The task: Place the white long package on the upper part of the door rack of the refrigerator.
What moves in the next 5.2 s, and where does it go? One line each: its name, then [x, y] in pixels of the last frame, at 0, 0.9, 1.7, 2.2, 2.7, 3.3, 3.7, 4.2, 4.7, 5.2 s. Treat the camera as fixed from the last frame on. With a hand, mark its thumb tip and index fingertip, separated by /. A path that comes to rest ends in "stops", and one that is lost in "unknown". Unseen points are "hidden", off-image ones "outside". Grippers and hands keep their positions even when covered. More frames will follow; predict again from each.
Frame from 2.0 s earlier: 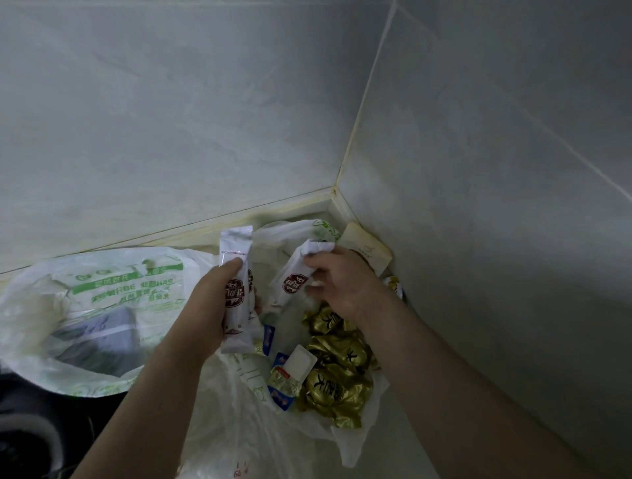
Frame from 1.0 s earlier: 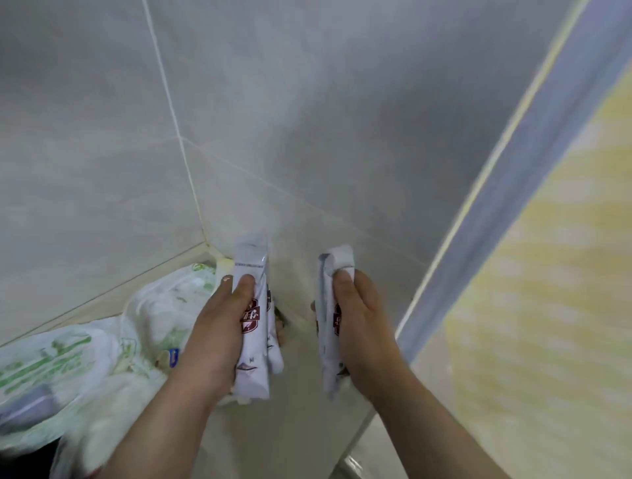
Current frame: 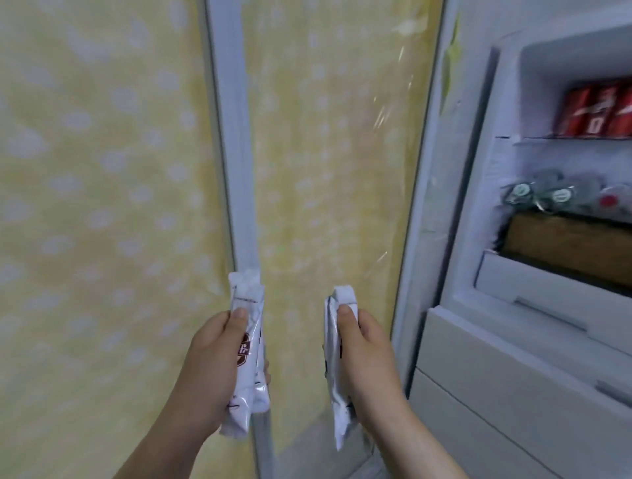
bunch of long white packages: [247, 354] [516, 320] outside outside outside outside outside outside outside outside
bunch of long white packages: [339, 363] [623, 375] outside outside hidden outside outside outside outside outside
left hand: [245, 315]/[249, 344] [540, 288]/[535, 313] outside outside unknown
right hand: [346, 305]/[351, 337] outside outside unknown

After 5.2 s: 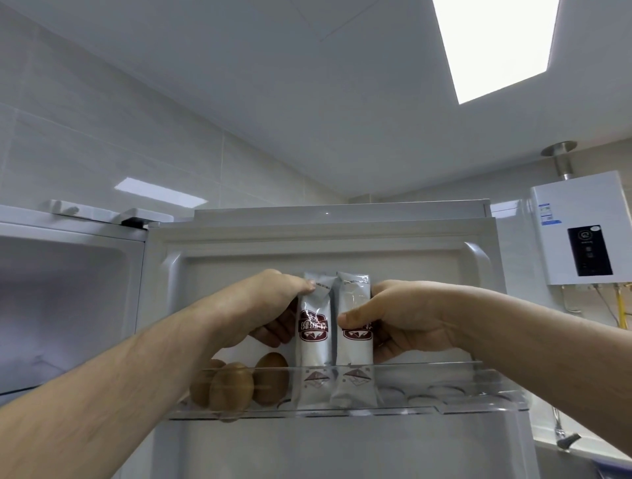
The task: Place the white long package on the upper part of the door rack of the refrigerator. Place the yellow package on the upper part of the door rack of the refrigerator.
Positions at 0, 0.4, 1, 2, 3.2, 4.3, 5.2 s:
left hand: [315, 283]/[308, 318] [311, 278]/[300, 316] [319, 284]/[301, 235] outside unknown
right hand: [337, 328]/[332, 327] [328, 320]/[333, 331] [394, 310]/[395, 264] outside unknown

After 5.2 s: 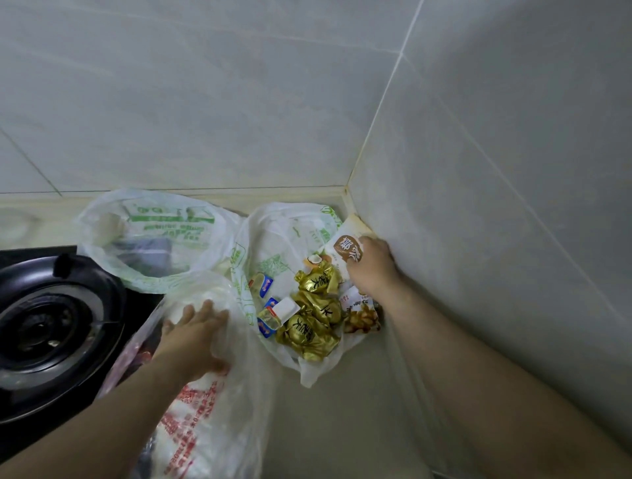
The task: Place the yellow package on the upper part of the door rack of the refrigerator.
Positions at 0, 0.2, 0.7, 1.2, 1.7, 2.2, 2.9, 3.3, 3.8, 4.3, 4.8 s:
yellow desiccated coconut package: [346, 250] [340, 247] [338, 247] [333, 211] [245, 248] [217, 304] hidden hidden hidden hidden hidden
left hand: [229, 365]/[226, 303] [228, 365]/[226, 303] [228, 365]/[225, 303] [227, 366]/[225, 305] [235, 306]/[223, 258] [181, 346]/[158, 366] outside unknown
right hand: [348, 261]/[352, 251] [347, 257]/[361, 242] [357, 250]/[354, 238] [353, 220]/[346, 200] [295, 247]/[284, 228] [257, 334]/[279, 303] unknown

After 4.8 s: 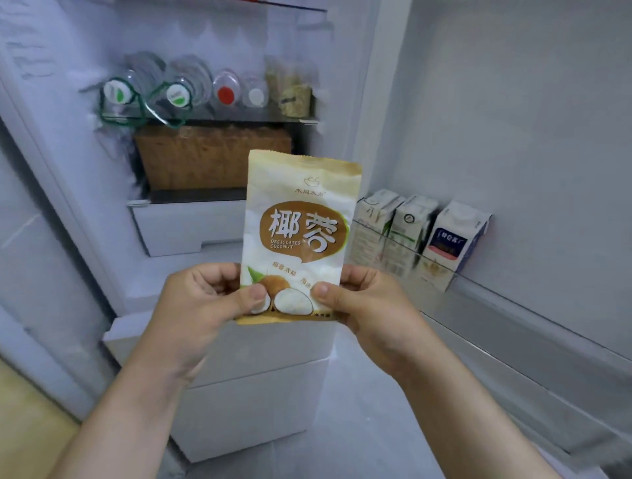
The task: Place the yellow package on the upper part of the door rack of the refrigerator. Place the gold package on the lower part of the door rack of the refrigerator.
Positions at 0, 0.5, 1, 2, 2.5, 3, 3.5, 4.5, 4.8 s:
yellow desiccated coconut package: [298, 238] [536, 207] hidden outside outside outside outside hidden hidden
left hand: [271, 301]/[266, 272] [478, 267]/[476, 243] unknown
right hand: [311, 297]/[307, 280] [549, 285]/[546, 267] unknown

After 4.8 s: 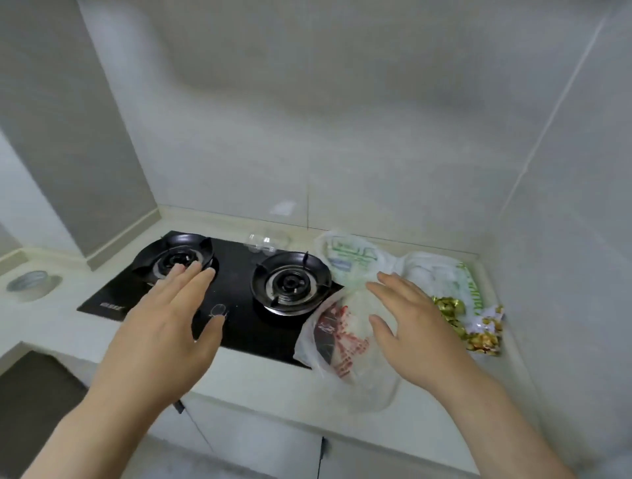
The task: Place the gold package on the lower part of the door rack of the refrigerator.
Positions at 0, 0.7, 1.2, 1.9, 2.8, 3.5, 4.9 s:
gold foil package: [449, 323] [449, 323] [449, 323] [446, 318] [415, 308] [365, 314] [103, 392]
gold foil package: [436, 335] [436, 335] [436, 335] [436, 335] hidden [432, 334] [209, 327]
left hand: [218, 317]/[208, 265] [354, 299]/[360, 271] [402, 320]/[406, 300] [382, 365]/[383, 334] [409, 307]/[416, 307] [356, 308]/[364, 309] [113, 387]/[105, 386]
right hand: [372, 312]/[364, 275] [461, 325]/[470, 299] [474, 334]/[479, 316] [455, 324]/[458, 313] [425, 316]/[421, 306] [424, 333]/[440, 331] [194, 320]/[190, 310]

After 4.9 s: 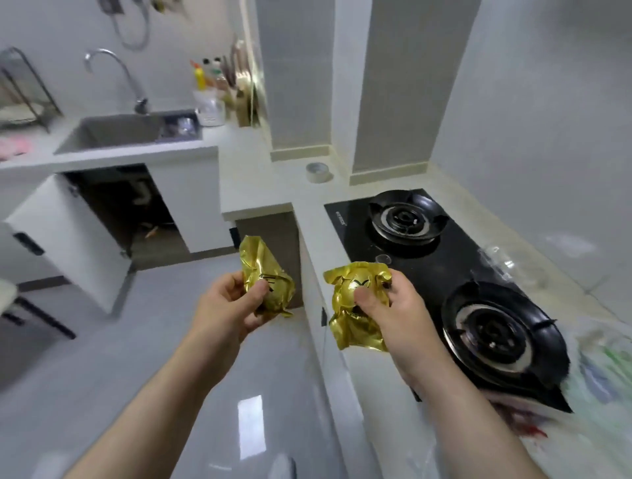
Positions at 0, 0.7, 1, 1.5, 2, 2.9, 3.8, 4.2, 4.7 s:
gold foil package: [358, 304] outside hidden hidden hidden hidden hidden hidden hidden
right hand: [350, 288]/[359, 274] outside unknown

